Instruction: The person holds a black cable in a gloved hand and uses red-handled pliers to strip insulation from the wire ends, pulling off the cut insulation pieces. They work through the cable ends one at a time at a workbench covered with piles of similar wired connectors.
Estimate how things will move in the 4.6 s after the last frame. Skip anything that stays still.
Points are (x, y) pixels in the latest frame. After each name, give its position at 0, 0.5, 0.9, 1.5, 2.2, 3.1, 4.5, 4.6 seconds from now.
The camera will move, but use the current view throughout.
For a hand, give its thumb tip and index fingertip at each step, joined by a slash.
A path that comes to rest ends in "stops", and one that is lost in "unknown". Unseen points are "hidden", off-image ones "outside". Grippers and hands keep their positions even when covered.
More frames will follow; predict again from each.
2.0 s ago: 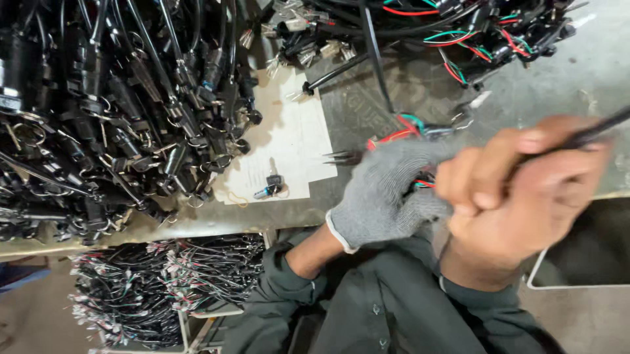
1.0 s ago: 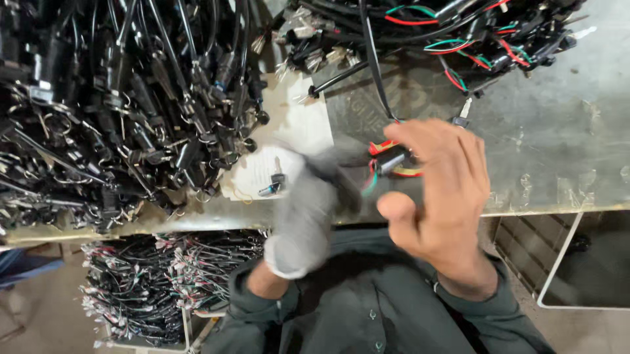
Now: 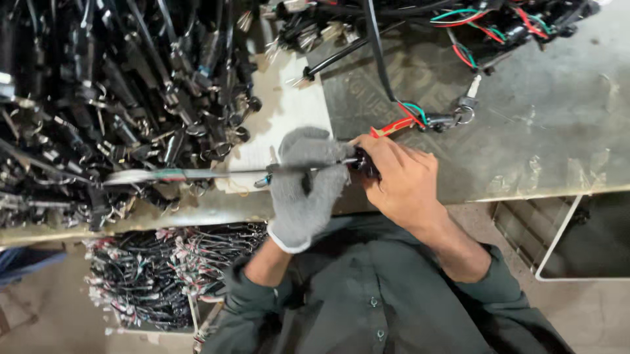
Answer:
red-handled needle-nose pliers: (386, 133) (386, 133) (386, 133) (386, 133) (386, 133) (417, 157) (379, 183) (380, 180)
black key switch with cable: (285, 169) (266, 166) (276, 139) (322, 113) (323, 152) (386, 121) stops
left hand: (341, 171)/(338, 155) (353, 187)/(316, 135) (356, 174)/(330, 121) (363, 184)/(348, 136) (351, 202)/(358, 189) (327, 189)/(346, 168) (349, 201)/(333, 162) (346, 195)/(333, 158)
right hand: (358, 166)/(363, 144) (378, 176)/(366, 152) (368, 174)/(369, 150) (367, 183)/(356, 180) (353, 210)/(337, 200) (385, 178)/(380, 164) (377, 183)/(381, 169) (379, 184)/(385, 169)

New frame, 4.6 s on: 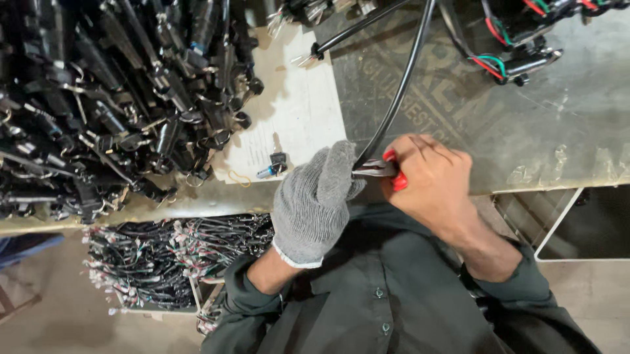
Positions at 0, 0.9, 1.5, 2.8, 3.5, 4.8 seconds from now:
red-handled needle-nose pliers: (390, 169) (397, 177) (399, 172) (394, 121) stops
black key switch with cable: (398, 103) (454, 149) (456, 144) hidden hidden hidden
black key switch with cable: (461, 47) (461, 47) (461, 47) (437, 108) (336, 185) (348, 104)
left hand: (353, 185)/(342, 147) (375, 221)/(372, 160) (373, 216)/(380, 152) (380, 206)/(382, 172) (316, 177)/(326, 141) (343, 153)/(368, 136)
right hand: (388, 172)/(396, 156) (366, 189)/(378, 160) (354, 164)/(385, 152) (440, 115)/(408, 121) (336, 189)/(345, 175) (386, 137)/(377, 109)

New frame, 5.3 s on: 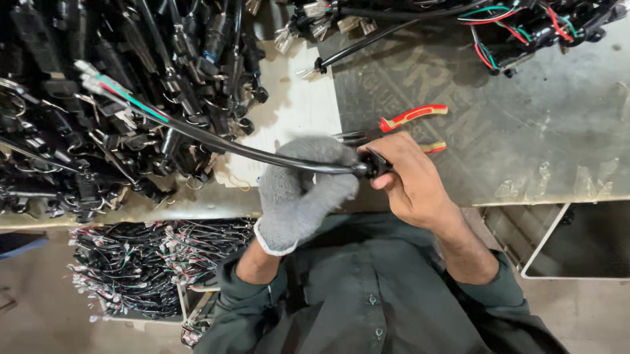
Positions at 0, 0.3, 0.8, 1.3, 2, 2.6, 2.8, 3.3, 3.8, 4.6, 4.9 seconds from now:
red-handled needle-nose pliers: (390, 131) (390, 131) (390, 131) (390, 131) (390, 131) (390, 131) (390, 131) (389, 135) (383, 167) (380, 174) (390, 180)
black key switch with cable: (276, 160) (285, 151) (287, 148) (281, 140) (286, 132) (291, 229) (302, 158) (308, 94) (407, 134) (385, 120) (403, 124)
left hand: (349, 186)/(339, 151) (364, 188)/(339, 119) (356, 179)/(328, 112) (342, 173)/(330, 148) (342, 176)/(323, 141) (357, 240)/(369, 214) (369, 199)/(372, 187) (317, 149)/(328, 131) (340, 199)/(348, 153) (361, 204)/(337, 151) (357, 198)/(344, 155)
right hand: (373, 174)/(372, 151) (374, 178)/(375, 154) (362, 179)/(364, 150) (353, 176)/(348, 149) (361, 177)/(352, 167) (367, 231)/(351, 224) (366, 199)/(351, 178) (372, 162)/(392, 113) (370, 175)/(374, 159) (358, 178)/(371, 155) (387, 181)/(396, 168)

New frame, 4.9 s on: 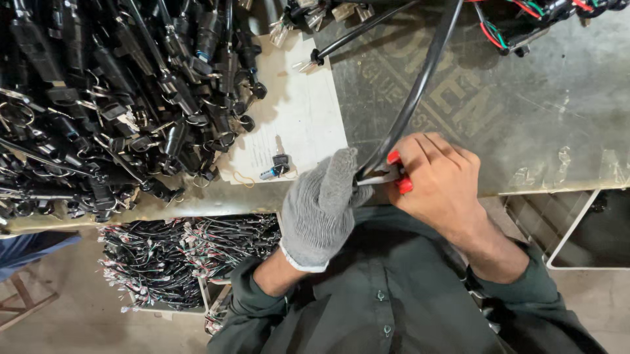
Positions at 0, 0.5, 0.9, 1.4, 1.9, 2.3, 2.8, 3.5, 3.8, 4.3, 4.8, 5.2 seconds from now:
red-handled needle-nose pliers: (397, 172) (388, 176) (395, 187) (384, 139) (393, 110) stops
black key switch with cable: (406, 113) (412, 109) (438, 171) (259, 175) hidden hidden hidden hidden hidden hidden hidden hidden
black key switch with cable: hidden hidden hidden hidden hidden (371, 118) (345, 216) (461, 245) (444, 150) (293, 166) (279, 164) (292, 155)
left hand: (363, 192)/(346, 148) (364, 190)/(351, 137) (361, 232)/(380, 173) (292, 170)/(238, 128) (332, 162)/(311, 120) (359, 180)/(364, 176) (318, 168)/(327, 152) (436, 266)/(455, 233) (385, 189)/(394, 175) (344, 161)/(337, 139) (354, 174)/(324, 125) (366, 169)/(363, 123)
right hand: (394, 172)/(402, 159) (375, 182)/(395, 166) (365, 187)/(376, 170) (352, 159)/(390, 128) outside (387, 133)/(361, 131) (358, 237)/(367, 225) outside/(586, 271) outside (365, 161)/(368, 131) (365, 163)/(368, 138) (381, 162)/(382, 135)

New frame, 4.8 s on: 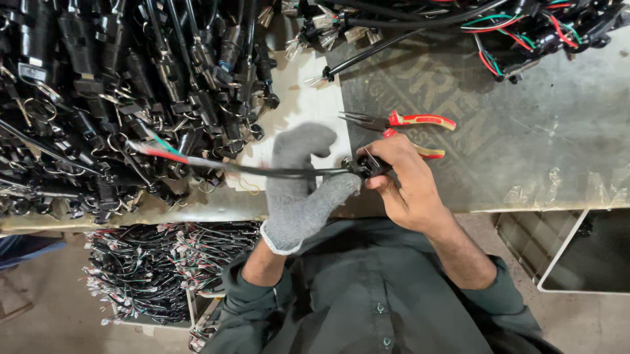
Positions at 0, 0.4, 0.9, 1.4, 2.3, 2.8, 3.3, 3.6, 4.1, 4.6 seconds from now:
red-handled needle-nose pliers: (398, 126) (398, 126) (398, 126) (398, 126) (398, 126) (459, 160) (386, 173) (387, 168) (397, 186) (393, 188)
black key switch with cable: (285, 173) (297, 165) (303, 124) (293, 143) (314, 97) (409, 114) (404, 121) (391, 121) (408, 127) (405, 126)
left hand: (358, 185)/(332, 137) (369, 180)/(368, 137) (357, 176)/(360, 149) (364, 193)/(376, 158) (332, 158)/(343, 133) (360, 185)/(377, 159) (356, 205)/(344, 140) (362, 208)/(339, 145) (363, 198)/(350, 155) (352, 189)/(359, 155)
right hand: (367, 176)/(371, 151) (381, 176)/(383, 150) (376, 169)/(363, 151) (367, 180)/(357, 166) (360, 178)/(407, 118) (413, 162)/(415, 139) (356, 160)/(388, 156) (387, 171)/(387, 154) (381, 189)/(399, 176) (372, 197)/(387, 178)

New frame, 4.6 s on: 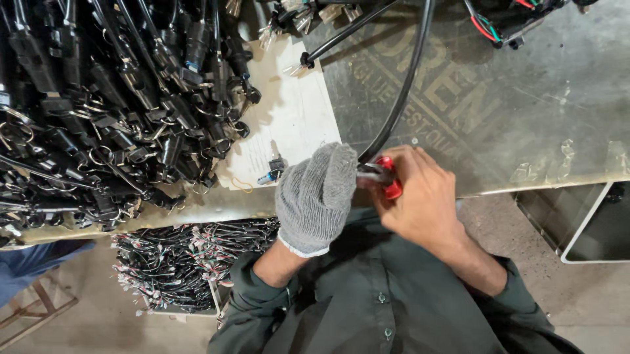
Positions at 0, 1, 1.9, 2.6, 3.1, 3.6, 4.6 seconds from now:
red-handled needle-nose pliers: (387, 177) (402, 179) (408, 126) stops
black key switch with cable: (398, 108) (438, 129) hidden hidden hidden hidden hidden
black key switch with cable: hidden hidden hidden (556, 35) (493, 82) (505, 104) (540, 180)
black key switch with cable: hidden hidden hidden (308, 64) (295, 86) (292, 91) (360, 28)
left hand: (349, 179)/(349, 145) (377, 218)/(388, 152) (294, 151)/(255, 110) (419, 143)/(411, 82) (383, 142)/(375, 83) (389, 146)/(394, 96) (467, 120)/(489, 26)
right hand: (371, 185)/(384, 164) (364, 162)/(389, 154) outside outside/(585, 11) (567, 60)/(522, 51) (567, 94)/(541, 71) (578, 194)/(520, 172)

